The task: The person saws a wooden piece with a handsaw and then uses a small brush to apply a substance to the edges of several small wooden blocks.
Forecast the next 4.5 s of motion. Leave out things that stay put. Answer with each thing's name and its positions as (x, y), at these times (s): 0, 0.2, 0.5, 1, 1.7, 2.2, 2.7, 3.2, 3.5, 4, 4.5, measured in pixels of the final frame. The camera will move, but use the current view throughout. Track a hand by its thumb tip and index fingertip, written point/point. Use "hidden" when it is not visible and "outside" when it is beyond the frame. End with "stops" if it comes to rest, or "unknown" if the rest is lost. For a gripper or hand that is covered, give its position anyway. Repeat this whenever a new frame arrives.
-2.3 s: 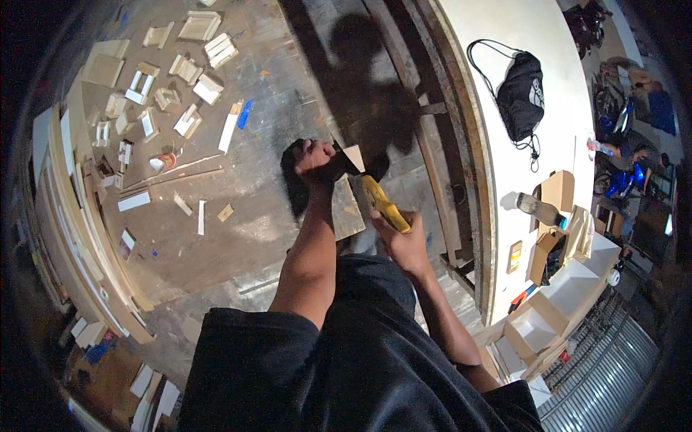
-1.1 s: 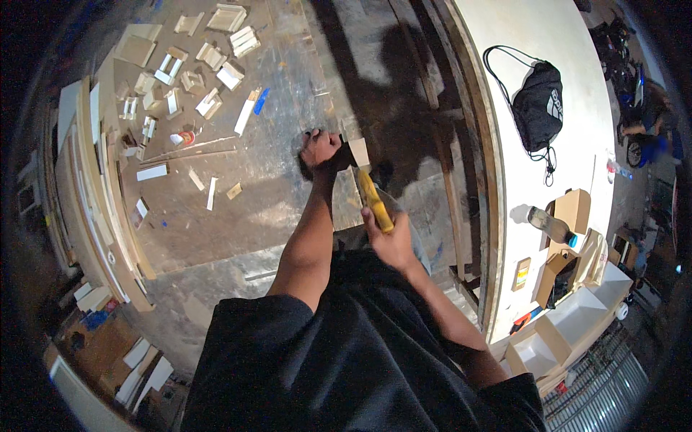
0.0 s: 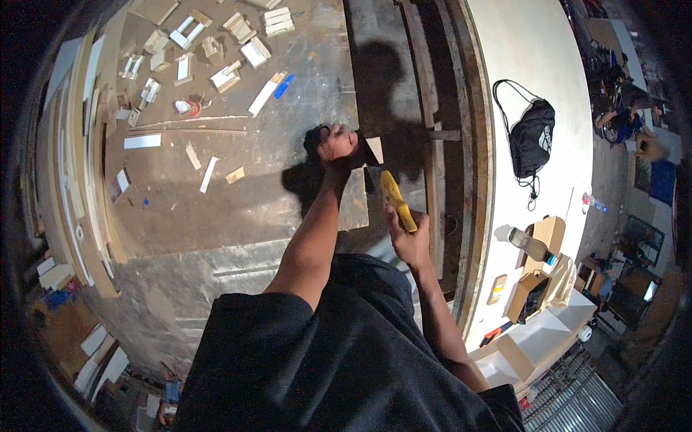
yellow-handled handsaw: (389, 190) (389, 189) (391, 188) (391, 191) (387, 188) (389, 183) (403, 212) (392, 201) (399, 209) (395, 208) (395, 201)
left hand: (350, 135)/(344, 136) (349, 134)/(342, 134) (347, 136)/(340, 138) (354, 141)/(347, 138) (349, 140)/(341, 142) (350, 139)/(340, 140) (341, 138)/(336, 140) (340, 138)/(336, 143) (337, 139)/(331, 143) (339, 139)/(335, 140) (343, 137)/(339, 140)
right hand: (389, 211)/(393, 221) (385, 209)/(391, 217) (395, 208)/(403, 213) (388, 209)/(392, 226) (383, 207)/(386, 226) (386, 205)/(389, 227) (408, 235)/(408, 238) (391, 230)/(396, 241) (408, 236)/(406, 245) (394, 230)/(396, 250) (404, 235)/(400, 243)

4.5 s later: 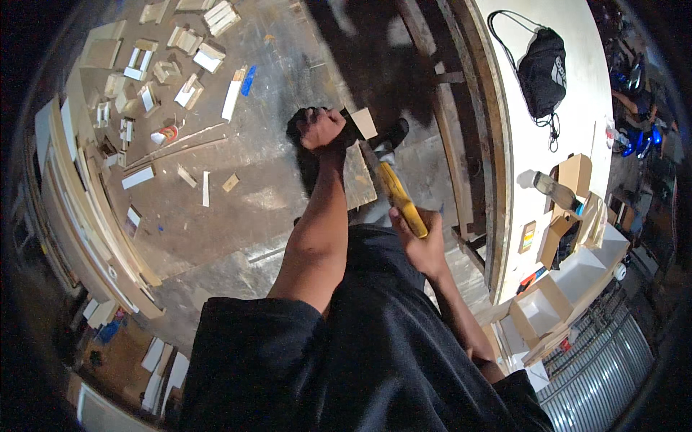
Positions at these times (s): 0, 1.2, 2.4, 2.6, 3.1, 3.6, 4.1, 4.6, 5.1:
yellow-handled handsaw: (389, 184) (384, 185) (391, 210) (395, 223) (395, 206) (390, 211) (396, 221) (409, 246) (393, 233)
flat wooden board piece: (357, 126) (355, 136) (352, 135) (351, 135) (344, 125) (346, 130) (350, 135) (350, 135) (344, 132)
right hand: (404, 221)/(403, 229) (387, 213)/(393, 227) (391, 246)/(394, 242) (399, 253)/(399, 252) (408, 250)/(409, 252) (395, 255)/(396, 256) (398, 264)/(406, 259) (408, 278)/(409, 280) (391, 275)/(389, 273)

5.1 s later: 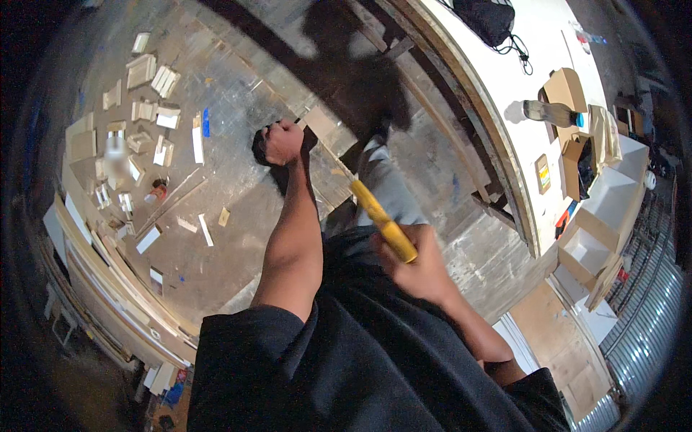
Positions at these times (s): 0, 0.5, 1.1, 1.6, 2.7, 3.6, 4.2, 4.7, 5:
yellow-handled handsaw: (367, 201) (344, 207) (361, 185) (363, 184) (371, 171) (365, 185) (363, 185) (360, 195) (423, 135)
right hand: (377, 246)/(377, 245) (338, 265)/(361, 261) (376, 230)/(387, 233) (369, 213)/(377, 221) (381, 211)/(389, 216) (381, 222)/(381, 224) (374, 218)/(379, 224) (378, 240)/(388, 245) (425, 176)/(431, 189)

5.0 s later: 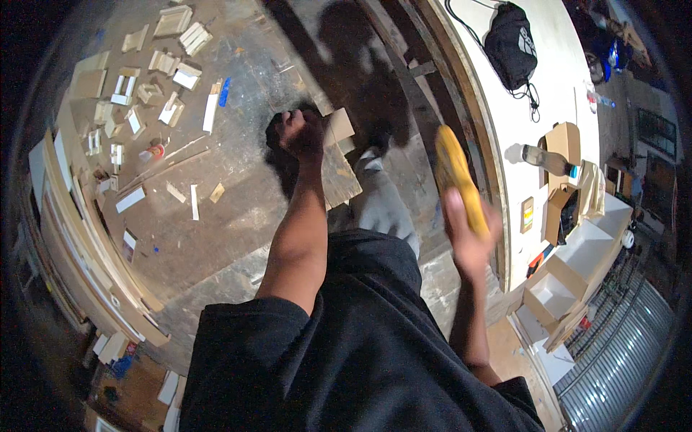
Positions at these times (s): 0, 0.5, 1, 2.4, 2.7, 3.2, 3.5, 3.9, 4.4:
yellow-handled handsaw: (450, 157) (350, 111) (349, 115) (374, 132) (363, 135) (356, 132) (356, 131) (362, 142) (357, 147)
right hand: (445, 194)/(445, 207) (336, 116)/(353, 128) (337, 121)/(357, 133) (396, 139)/(398, 163) (385, 146)/(391, 171) (370, 142)/(381, 164) (363, 146)/(372, 160) (375, 155)/(390, 175) (365, 163)/(375, 179)

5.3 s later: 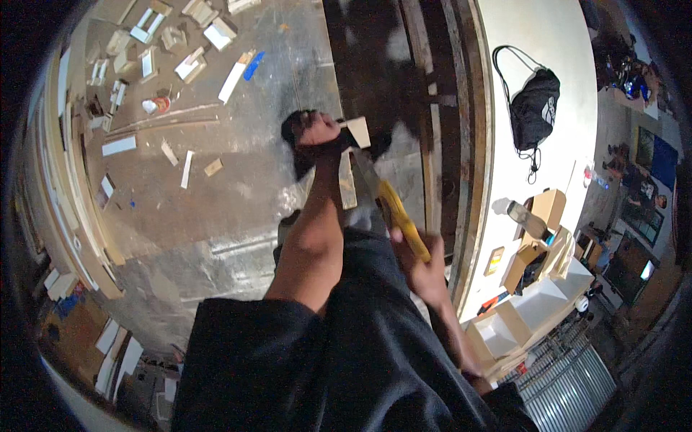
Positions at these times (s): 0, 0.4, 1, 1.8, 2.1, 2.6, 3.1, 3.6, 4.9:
yellow-handled handsaw: (388, 201) (399, 208) (395, 215) (393, 217) (394, 221) (389, 223) (393, 236) (386, 226) (390, 228)
right hand: (401, 238)/(402, 241) (406, 243)/(405, 247) (399, 248)/(397, 258) (402, 254)/(400, 260) (398, 258)/(396, 268) (395, 261)/(392, 262) (399, 258)/(392, 267) (389, 254)/(386, 266) (385, 264)/(386, 274)

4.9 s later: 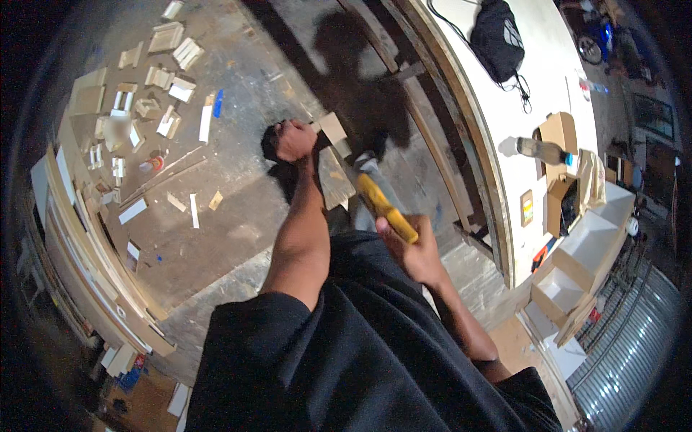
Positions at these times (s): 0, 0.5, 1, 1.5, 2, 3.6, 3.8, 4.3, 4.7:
yellow-handled handsaw: (371, 192) (378, 195) (373, 209) (373, 199) (379, 109) (345, 123) (381, 107) (357, 135) (339, 142)
left hand: (292, 123)/(291, 128) (290, 129)/(289, 132) (290, 129)/(290, 134) (294, 127)/(294, 131) (292, 129)/(292, 133) (294, 129)/(291, 133) (293, 126)/(293, 130) (295, 122)/(296, 129) (307, 121)/(299, 120)
right hand: (376, 229)/(387, 241) (388, 223)/(395, 231) (379, 240)/(387, 243) (386, 240)/(396, 247) (366, 125)/(379, 139) (344, 128)/(350, 136) (380, 118)/(385, 130) (383, 141)/(383, 161) (364, 148)/(371, 173)

